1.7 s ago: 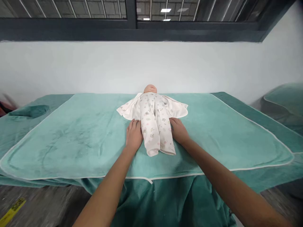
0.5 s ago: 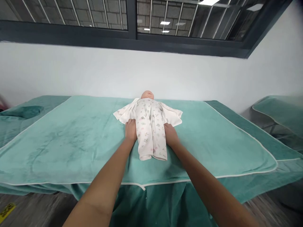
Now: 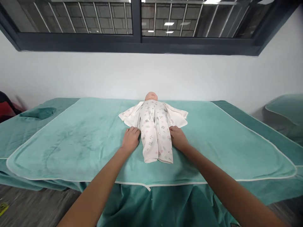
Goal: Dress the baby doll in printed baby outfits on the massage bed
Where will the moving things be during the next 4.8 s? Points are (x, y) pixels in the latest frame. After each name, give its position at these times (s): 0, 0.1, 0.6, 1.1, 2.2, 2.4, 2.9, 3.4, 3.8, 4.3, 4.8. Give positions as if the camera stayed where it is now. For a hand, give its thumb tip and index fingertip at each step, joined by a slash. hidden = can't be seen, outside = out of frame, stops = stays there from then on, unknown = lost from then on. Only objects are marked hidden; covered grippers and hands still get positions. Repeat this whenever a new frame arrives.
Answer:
white printed baby shirt: (153, 112) (153, 112) (152, 113) (146, 111) (152, 114) stops
left hand: (136, 136)/(141, 136) (136, 134)/(140, 134) (128, 118)/(123, 116) (127, 118)/(126, 118) (149, 99)/(149, 102) (148, 99)/(149, 101) (150, 99)/(151, 99) stops
right hand: (169, 135)/(167, 137) (169, 134)/(167, 137) (174, 112)/(176, 111) (155, 102)/(159, 105) (154, 103)/(156, 104) (155, 100)/(156, 103) (153, 99)/(153, 100) stops

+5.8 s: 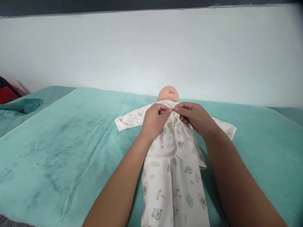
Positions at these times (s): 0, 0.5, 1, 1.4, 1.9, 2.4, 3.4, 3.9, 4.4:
left hand: (171, 110)/(170, 114) (169, 111)/(170, 113) (171, 111)/(171, 110) (172, 110)/(171, 109) (170, 114)/(171, 110) (166, 112)/(172, 111) (165, 113)/(173, 103) (164, 114)/(172, 104) (169, 119)/(171, 122)
right hand: (174, 109)/(176, 114) (174, 110)/(174, 111) (175, 111)/(174, 112) (172, 114)/(173, 111) (172, 115)/(173, 111) (174, 111)/(175, 112) (173, 107)/(175, 110) (173, 109)/(183, 117) (171, 120)/(182, 131)

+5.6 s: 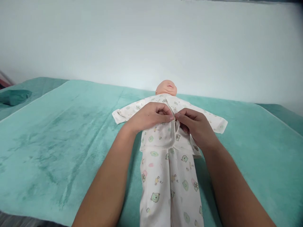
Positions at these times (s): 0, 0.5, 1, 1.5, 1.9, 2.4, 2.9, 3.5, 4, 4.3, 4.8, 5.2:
left hand: (176, 118)/(172, 121) (176, 119)/(171, 119) (175, 120)/(171, 119) (170, 121)/(171, 117) (173, 120)/(172, 116) (172, 113)/(175, 113) (170, 106)/(172, 105) (168, 111)/(171, 104) (169, 110)/(171, 105) (169, 110)/(171, 105) (143, 107)/(147, 98) (133, 114)/(129, 106)
right hand: (175, 115)/(178, 123) (176, 117)/(176, 120) (171, 124)/(175, 121) (171, 126)/(176, 121) (171, 124)/(177, 120) (172, 122)/(176, 121) (171, 123)/(176, 122) (172, 120)/(177, 126) (171, 119)/(178, 126) (171, 119)/(176, 126) (184, 109)/(181, 104) (192, 111)/(193, 108)

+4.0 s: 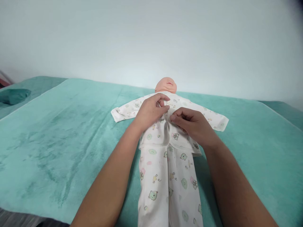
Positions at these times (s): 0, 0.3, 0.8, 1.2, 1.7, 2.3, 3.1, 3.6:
left hand: (168, 108)/(170, 103) (168, 107)/(170, 103) (141, 105)/(146, 95) (132, 112)/(128, 104) (115, 112)/(119, 104) (131, 124)/(140, 122) outside outside/(148, 223)
right hand: (170, 117)/(176, 124) (169, 117)/(175, 124) (183, 107)/(181, 101) (192, 109)/(193, 105) (212, 118)/(213, 114) (180, 116)/(184, 126) outside outside

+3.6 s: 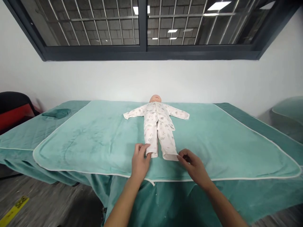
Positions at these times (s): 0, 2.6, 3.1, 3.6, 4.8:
white baby outfit with teal prints: hidden hidden hidden (129, 160) (199, 127)
right hand: (178, 157)/(181, 162) (184, 203)/(180, 195) unknown

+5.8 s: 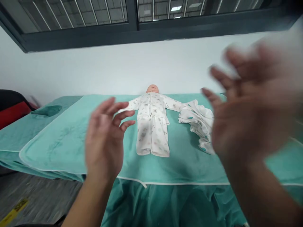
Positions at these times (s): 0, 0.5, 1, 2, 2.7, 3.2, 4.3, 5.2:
left hand: (111, 114)/(112, 99) (146, 95)/(149, 92) (147, 96)/(152, 92) unknown

